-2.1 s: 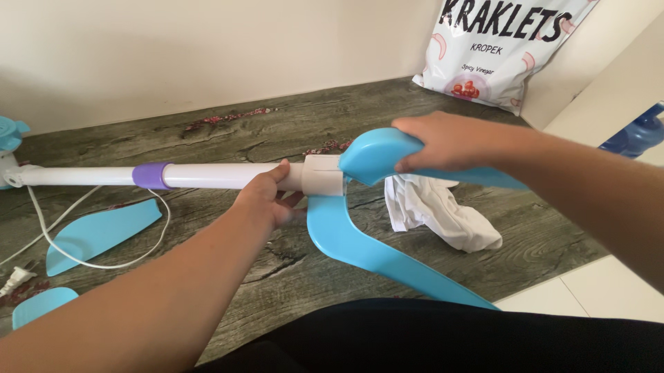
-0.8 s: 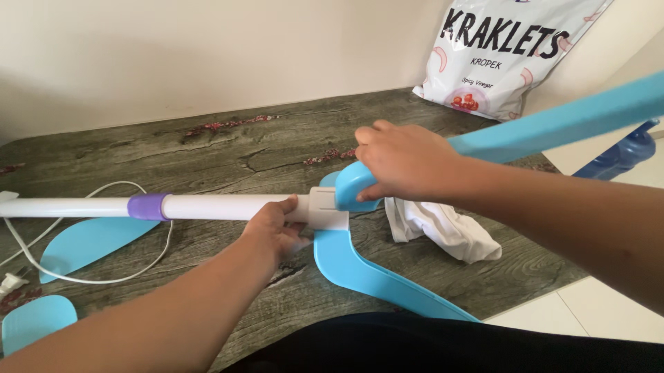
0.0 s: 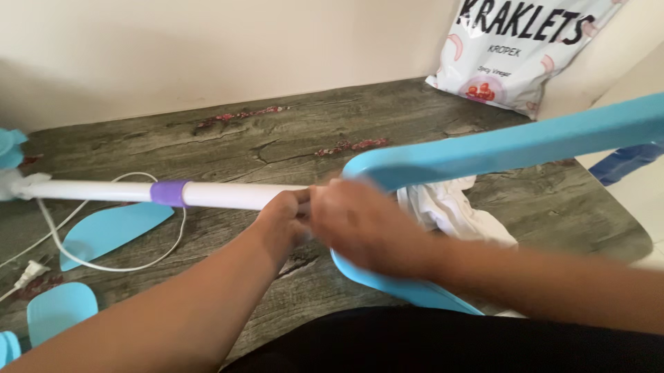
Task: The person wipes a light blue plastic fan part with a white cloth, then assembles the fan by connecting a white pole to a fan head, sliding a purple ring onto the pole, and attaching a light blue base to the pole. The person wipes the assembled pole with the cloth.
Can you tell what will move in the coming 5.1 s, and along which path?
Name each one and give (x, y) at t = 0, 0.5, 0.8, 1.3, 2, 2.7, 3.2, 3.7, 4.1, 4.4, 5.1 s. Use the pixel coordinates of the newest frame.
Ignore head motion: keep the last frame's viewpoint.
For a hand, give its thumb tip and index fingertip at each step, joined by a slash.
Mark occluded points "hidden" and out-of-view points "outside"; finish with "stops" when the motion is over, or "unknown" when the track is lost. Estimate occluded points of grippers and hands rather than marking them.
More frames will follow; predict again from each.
white fan pole with purple ring and blue head: (233, 196) (248, 195) (222, 193) (226, 205) (229, 204) (225, 203) (219, 193) (238, 188) (240, 187) (241, 177) (248, 174)
light blue fan base leg: (498, 148) (500, 152) (498, 154) (482, 171) (478, 175) (470, 156) (476, 150) (483, 149) (481, 145) (481, 136) (485, 131)
left hand: (311, 190)/(321, 190) (328, 207)/(318, 209) (338, 222)/(333, 180) (317, 238)/(317, 210) (310, 236)/(322, 201) (314, 237)/(331, 204) (312, 230)/(334, 202) (320, 229)/(346, 206) (323, 228)/(349, 203) (328, 221)/(352, 190) (342, 218)/(360, 187)
right hand: (326, 241)/(327, 231) (363, 211)/(371, 197) (374, 209)/(367, 209) (374, 213)/(356, 209) (369, 210)/(357, 207) (368, 198)/(357, 210) (370, 197)/(362, 205) (403, 204)/(359, 203) (398, 203)/(357, 201) (404, 195)/(366, 194) (421, 193)/(355, 191)

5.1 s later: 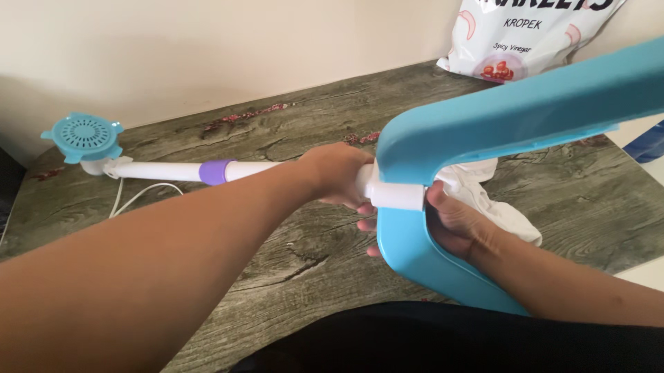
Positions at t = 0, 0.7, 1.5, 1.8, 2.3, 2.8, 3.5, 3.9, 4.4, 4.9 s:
white fan pole with purple ring and blue head: (259, 169) (259, 161) (281, 174) (246, 166) (264, 164) (264, 160) (265, 166) (246, 168) (258, 185) (261, 183)
light blue fan base leg: (516, 111) (511, 102) (532, 147) (525, 137) (507, 101) (498, 72) (507, 88) (514, 92) (523, 112) (525, 110)
left hand: (359, 212)/(377, 179) (347, 194)/(364, 177) (372, 212)/(380, 181) (374, 224)/(391, 166) (419, 173)/(350, 125) (409, 157)/(346, 137) (405, 175)/(370, 187) (343, 213)/(347, 176) (333, 212)/(352, 196) (336, 210)/(351, 194)
right hand: (442, 183)/(371, 183) (426, 177)/(372, 171) (436, 197)/(391, 182) (435, 186)/(396, 183) (411, 167)/(373, 162) (397, 165)/(370, 161) (400, 172)/(362, 177) (423, 169)/(364, 184) (427, 189)/(375, 193) (421, 177)/(377, 191)

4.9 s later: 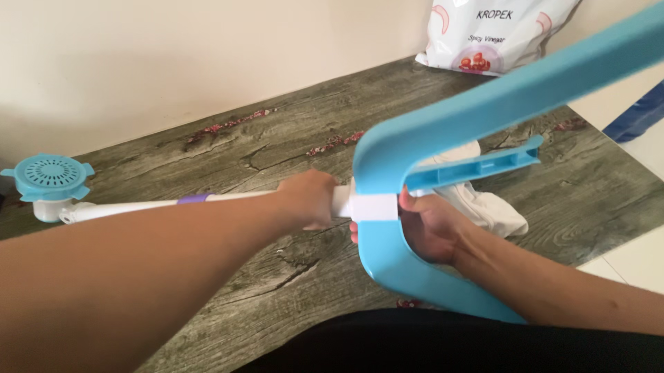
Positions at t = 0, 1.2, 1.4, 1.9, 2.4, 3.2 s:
white fan pole with purple ring and blue head: (241, 196) (253, 184) (256, 178) (238, 200) (234, 194) (221, 178)
light blue fan base leg: (493, 106) (521, 160) (533, 130) (535, 120) (515, 126) (483, 114)
left hand: (319, 216)/(334, 200) (336, 199)/(335, 172) (340, 194)/(339, 168) (319, 218)/(317, 192) (309, 206)/(315, 189) (222, 185)/(238, 188)
right hand: (399, 178)/(359, 195) (413, 198)/(421, 206) (382, 212)/(394, 209) (371, 193)/(378, 163) (343, 189)/(362, 162) (311, 177)/(342, 147)

